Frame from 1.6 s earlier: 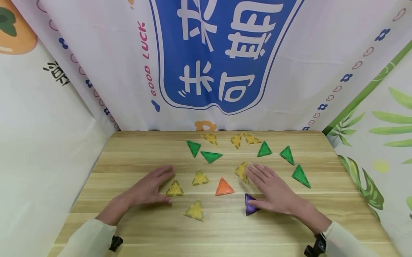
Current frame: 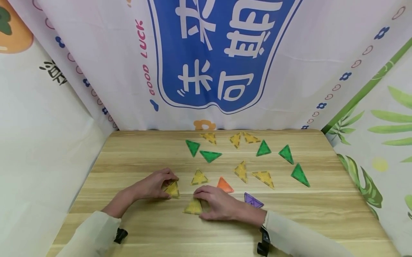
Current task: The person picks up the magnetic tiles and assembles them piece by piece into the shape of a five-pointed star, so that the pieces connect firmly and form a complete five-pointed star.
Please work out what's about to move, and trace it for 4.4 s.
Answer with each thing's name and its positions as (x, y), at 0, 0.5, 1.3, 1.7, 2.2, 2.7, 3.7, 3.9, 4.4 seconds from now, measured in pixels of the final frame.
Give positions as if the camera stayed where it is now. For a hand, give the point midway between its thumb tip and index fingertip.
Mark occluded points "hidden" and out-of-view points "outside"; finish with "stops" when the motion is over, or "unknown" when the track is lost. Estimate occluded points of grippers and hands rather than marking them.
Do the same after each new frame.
yellow equilateral triangle tile: (194, 207) (190, 201) (185, 201) (183, 199) (183, 198) (184, 198) (185, 197) stops
left hand: (170, 188) (169, 193) (168, 194) (168, 195) (171, 196) (175, 198) (174, 198) (175, 197) (176, 193)
right hand: (191, 206) (187, 199) (181, 197) (180, 196) (182, 193) (194, 177) (193, 176) (194, 176) (198, 177)

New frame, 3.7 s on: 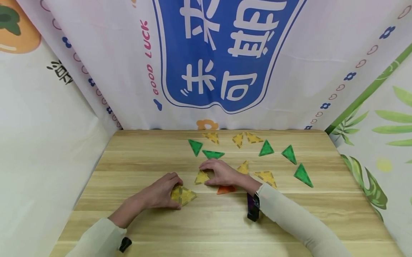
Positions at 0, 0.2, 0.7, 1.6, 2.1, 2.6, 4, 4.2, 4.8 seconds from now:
yellow equilateral triangle tile: (176, 193) (177, 193) (179, 190) (178, 187) (179, 186) (180, 185) (185, 170) (187, 170) (191, 172)
yellow equilateral triangle tile: (187, 196) (188, 195) (188, 193) (186, 192) (186, 191) (186, 190) (183, 180) (183, 180) (186, 182)
yellow equilateral triangle tile: (202, 178) (202, 178) (206, 179) (200, 186) (198, 187) (197, 186) (193, 184) (192, 185) (191, 190)
orange triangle tile: (225, 190) (225, 190) (225, 190) (225, 190) (225, 190) (225, 190) (224, 187) (223, 187) (216, 178)
left hand: (177, 196) (178, 196) (178, 192) (178, 188) (178, 187) (177, 185) (182, 179) (182, 180) (183, 183)
right hand: (196, 176) (197, 175) (200, 176) (195, 184) (193, 184) (199, 184) (219, 185) (217, 185) (209, 176)

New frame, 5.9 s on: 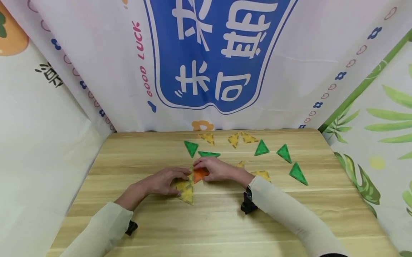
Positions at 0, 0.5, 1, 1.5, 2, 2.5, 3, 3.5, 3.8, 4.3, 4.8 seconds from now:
purple triangle tile: (250, 204) (250, 204) (250, 204) (250, 204) (251, 204) (246, 203) (230, 198) (215, 195) (208, 194) (201, 195) (200, 194)
right hand: (193, 173) (203, 176) (222, 186) (237, 199) (243, 204) (237, 201) (223, 197) (208, 193) (201, 193) (195, 194) (196, 189)

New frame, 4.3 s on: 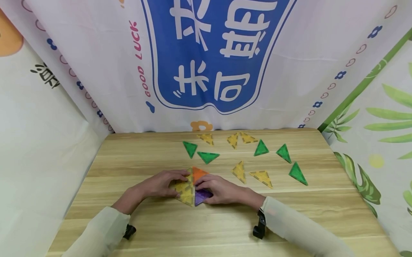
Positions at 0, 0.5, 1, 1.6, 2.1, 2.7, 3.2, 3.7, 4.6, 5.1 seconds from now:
yellow equilateral triangle tile: (189, 178) (189, 178) (182, 177) (162, 177) (150, 175) (138, 173) stops
yellow equilateral triangle tile: (182, 188) (181, 188) (175, 187) (156, 187) (143, 185) (130, 184) (128, 184) (126, 180) stops
yellow equilateral triangle tile: (187, 197) (187, 198) (178, 198) (159, 198) (145, 196) (132, 194) (129, 194) (129, 195) hidden hidden
orange triangle tile: (198, 173) (197, 175) (191, 175) (172, 176) (160, 174) (148, 172) (146, 172) (144, 168) stops
purple triangle tile: (201, 196) (199, 195) (191, 196) (171, 196) (157, 194) (144, 192) (141, 192) (147, 192) stops
right hand: (194, 195) (195, 190) (189, 187) (170, 187) (156, 185) (144, 183) (144, 182) (171, 177) (204, 161) (203, 159)

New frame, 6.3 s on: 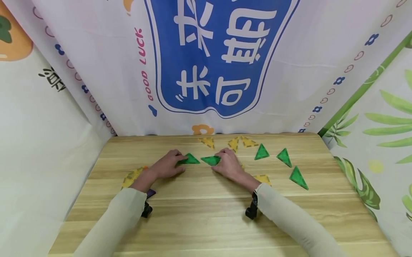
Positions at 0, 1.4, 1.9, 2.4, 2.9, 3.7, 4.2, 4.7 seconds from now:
green right triangle tile: (190, 160) (186, 161) (183, 162) stops
green right triangle tile: (211, 161) (209, 166) (199, 167) (195, 166) (191, 163) stops
left hand: (181, 163) (180, 165) (179, 167) (181, 167) (179, 165) (193, 153) (203, 147) (203, 149)
right hand: (208, 161) (206, 165) (196, 166) (192, 164) (188, 160) (217, 150) (228, 145) (226, 147)

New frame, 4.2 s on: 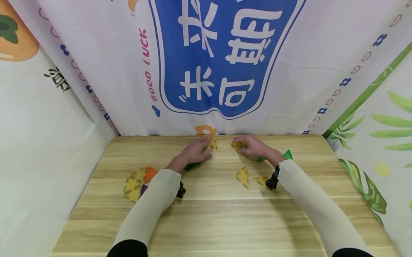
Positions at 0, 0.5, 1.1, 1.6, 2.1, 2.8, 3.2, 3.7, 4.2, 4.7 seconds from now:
yellow right triangle tile: (237, 146) (236, 146) (234, 151) (234, 152) (234, 155) (221, 149) (218, 148) stops
left hand: (206, 147) (206, 150) (205, 153) (205, 153) (206, 153) (206, 153) (206, 152) (210, 152) (231, 168) (239, 176)
right hand: (231, 146) (229, 148) (226, 150) (227, 152) (226, 151) (216, 146) (213, 146) (219, 147) (239, 144) (243, 144)

